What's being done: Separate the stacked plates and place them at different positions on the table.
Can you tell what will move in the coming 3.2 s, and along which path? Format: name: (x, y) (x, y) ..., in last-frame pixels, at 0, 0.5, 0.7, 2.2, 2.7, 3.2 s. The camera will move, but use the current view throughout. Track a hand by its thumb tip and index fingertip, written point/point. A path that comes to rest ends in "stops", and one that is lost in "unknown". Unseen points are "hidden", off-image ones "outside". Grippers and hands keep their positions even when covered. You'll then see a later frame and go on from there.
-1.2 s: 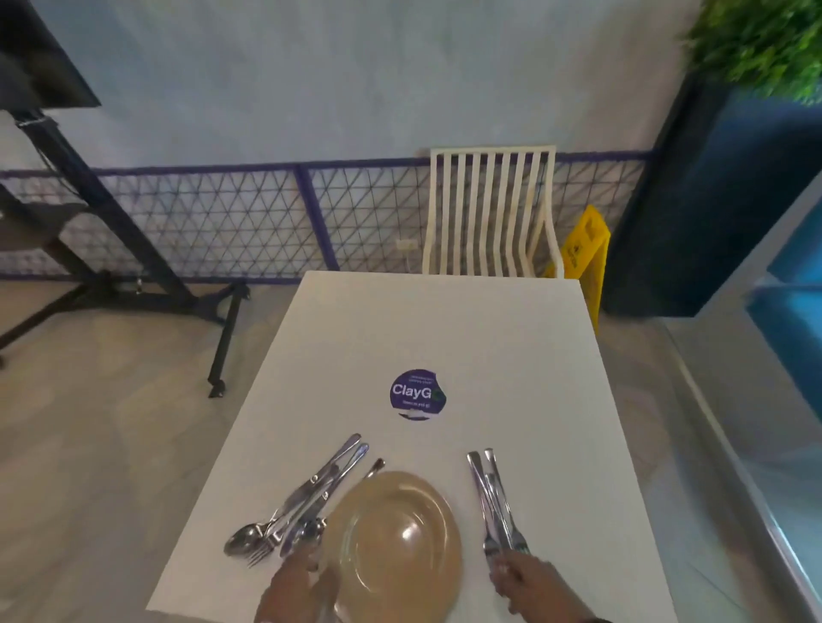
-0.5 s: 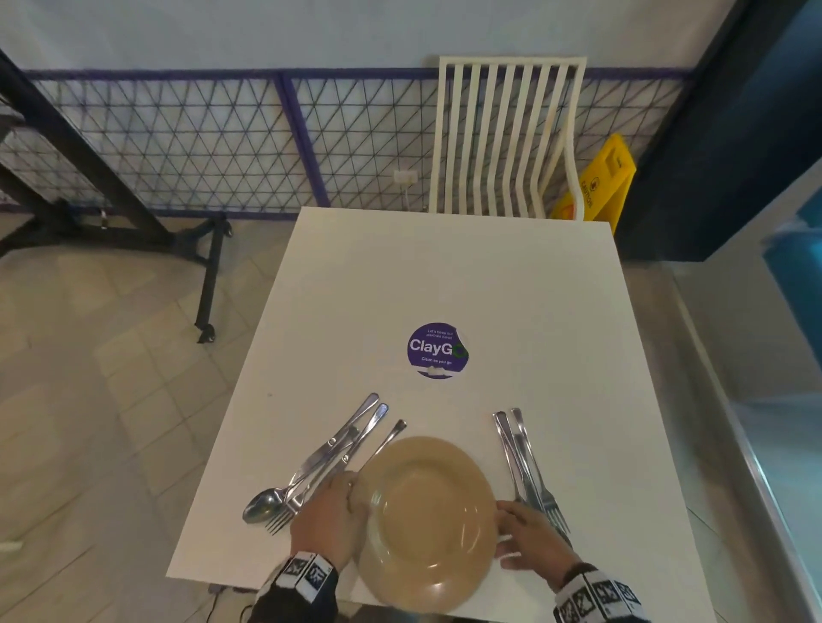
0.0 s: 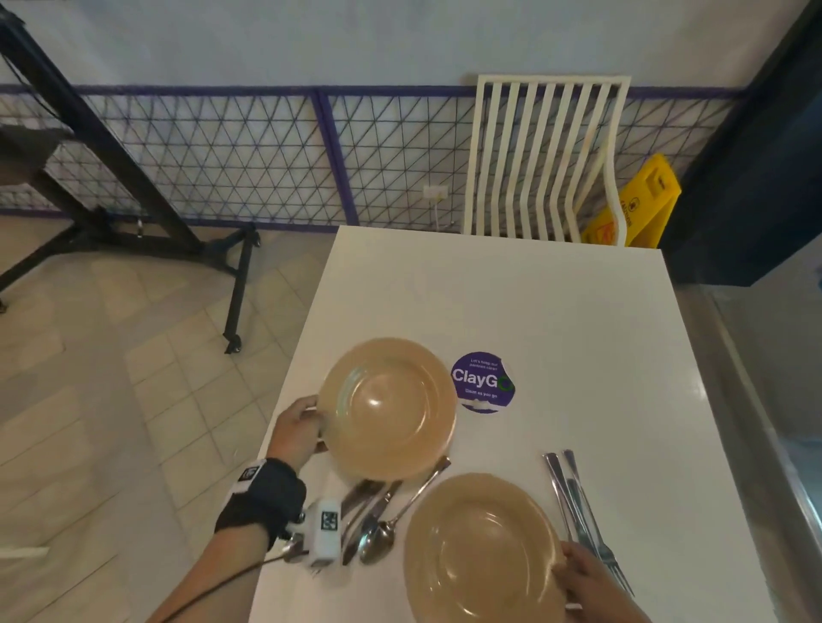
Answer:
tan round plate: (387, 409) (345, 367) (342, 369) (355, 360) stops
tan round plate: (484, 560) (501, 532) (500, 519) (524, 270) stops
left hand: (325, 422)/(332, 404) (297, 394)/(302, 377) (303, 392)/(304, 390) (463, 290)/(472, 282) (469, 300)/(473, 295) (498, 464)/(503, 459)
right hand: (553, 574)/(543, 563) (593, 552)/(575, 527) (569, 554)/(560, 534) unknown

